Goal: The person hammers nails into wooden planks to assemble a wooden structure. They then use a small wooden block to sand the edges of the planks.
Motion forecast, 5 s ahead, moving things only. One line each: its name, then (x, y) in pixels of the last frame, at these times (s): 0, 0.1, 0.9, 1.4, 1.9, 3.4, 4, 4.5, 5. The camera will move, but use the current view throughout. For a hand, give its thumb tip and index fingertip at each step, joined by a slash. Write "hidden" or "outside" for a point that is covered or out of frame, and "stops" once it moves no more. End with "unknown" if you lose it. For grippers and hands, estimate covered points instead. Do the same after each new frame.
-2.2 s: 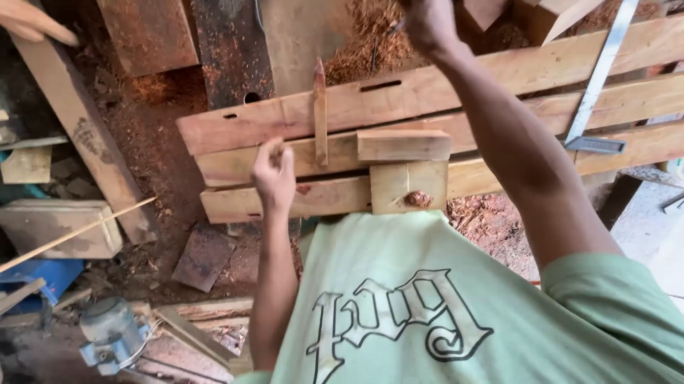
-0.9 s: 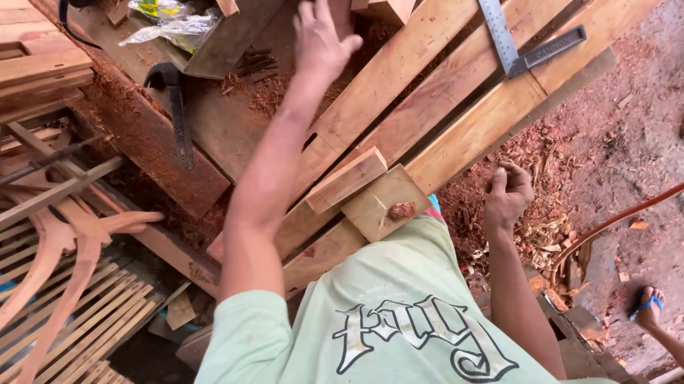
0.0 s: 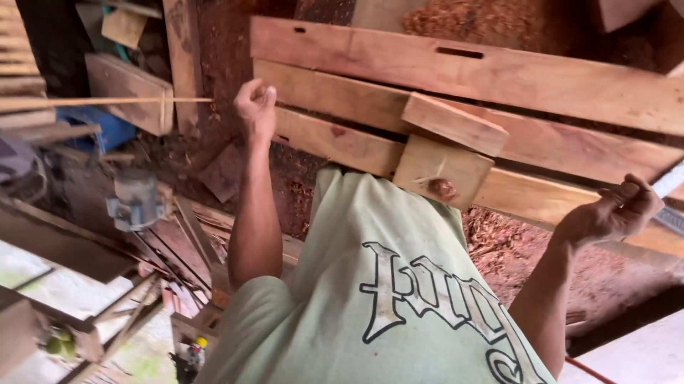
long slotted wooden plank: (513, 81) (513, 81) (564, 69) (555, 73) (540, 69) (510, 68) (498, 71) (534, 56) (534, 56)
left hand: (271, 87)/(262, 80) (253, 101)/(253, 98) outside/(262, 18) outside/(260, 14) outside/(258, 17) outside outside/(263, 2) unknown
right hand: (633, 182)/(623, 184) (626, 178)/(617, 174) (473, 240)/(473, 234) (461, 227)/(464, 230) (452, 238)/(454, 239) (471, 227)/(474, 227) (507, 226)/(505, 217) (517, 211)/(516, 214) (478, 161)/(518, 134)

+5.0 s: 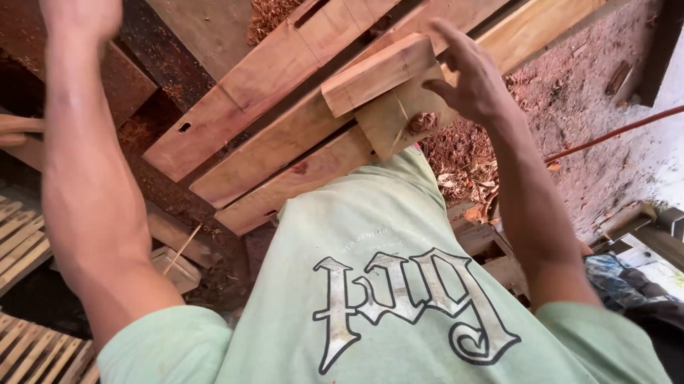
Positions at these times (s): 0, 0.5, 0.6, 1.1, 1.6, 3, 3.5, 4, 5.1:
claw hammer: hidden (203, 133) (215, 137) (226, 135) (224, 132) (225, 137) (223, 137) (222, 135) (228, 153)
wooden block with tan edge: (378, 75) (359, 31) (359, 28) (395, 16) outside stops
pinkish wooden block: hidden hidden hidden hidden outside (333, 29) stops
long reddish wooden block: hidden hidden hidden hidden outside hidden outside outside (174, 12)
left hand: (124, 14)/(116, 19) (233, 162)/(234, 168) (244, 165)/(244, 176) (257, 161)/(246, 172) (256, 157)/(252, 169) (256, 157)/(253, 171) (254, 157)/(251, 170) (251, 157)/(245, 169) (183, 41)/(146, 27)
right hand: (425, 84)/(433, 33) outside (395, 0)/outside outside/(455, 4) outside unknown

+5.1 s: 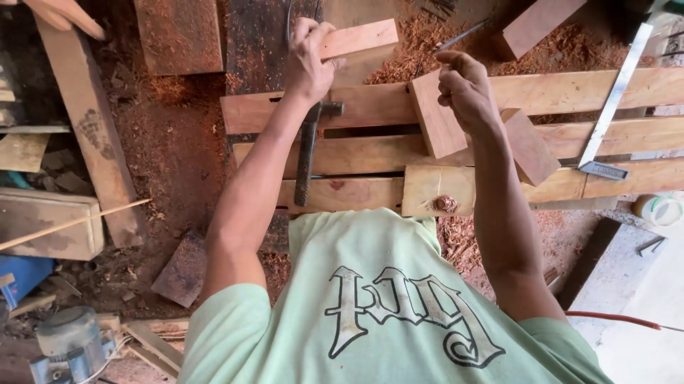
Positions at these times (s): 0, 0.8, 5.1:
claw hammer: (307, 144) (308, 134) (338, 136)
left hand: (342, 57)/(332, 34) (315, 165)/(296, 140) (336, 162)/(331, 134)
right hand: (440, 80)/(435, 58) (401, 22)/(395, 25) unknown

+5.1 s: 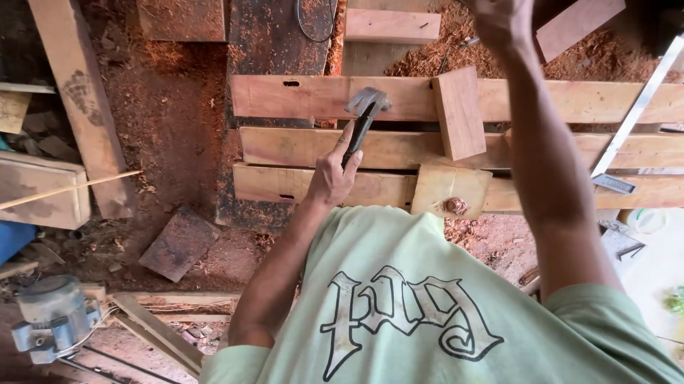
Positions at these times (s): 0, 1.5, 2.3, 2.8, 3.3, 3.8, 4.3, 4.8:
claw hammer: (361, 126) (355, 49) (367, 39) (366, 41) (354, 134) (350, 147) (352, 152) (349, 142)
left hand: (356, 153)/(353, 123) (352, 82)/(341, 40) (357, 77)/(351, 36) (357, 80)/(350, 41) (362, 167)/(352, 143) (354, 173)/(348, 164) (357, 173)/(351, 167) (365, 170)/(349, 160)

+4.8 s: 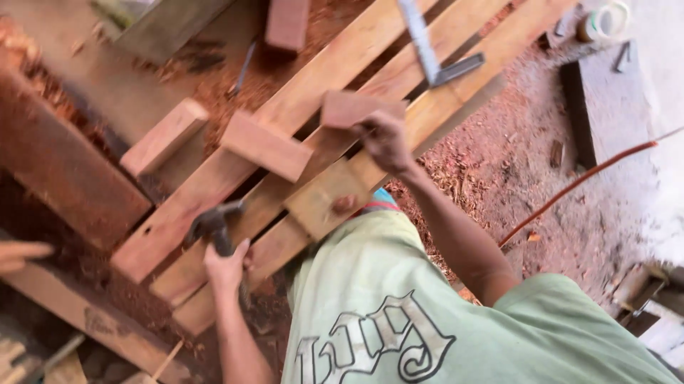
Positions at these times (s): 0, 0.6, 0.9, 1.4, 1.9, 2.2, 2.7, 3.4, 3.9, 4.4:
wooden block with tan edge: (358, 111) (367, 106) (369, 105) (364, 106) (364, 106) (347, 105) (263, 159) (285, 106) (279, 57) (247, 141)
pinkish wooden block: (266, 146) (266, 146) (266, 146) (266, 146) (266, 146) (266, 146) (266, 146) (278, 64) outside outside
right hand: (354, 126)/(354, 124) (363, 122)/(365, 123) (364, 121)/(366, 121) (369, 72)/(370, 75) (357, 30)/(370, 37) (369, 137)/(352, 83) (297, 178)/(271, 136) (309, 139)/(293, 101) (303, 81)/(273, 33) (265, 140)/(226, 135)

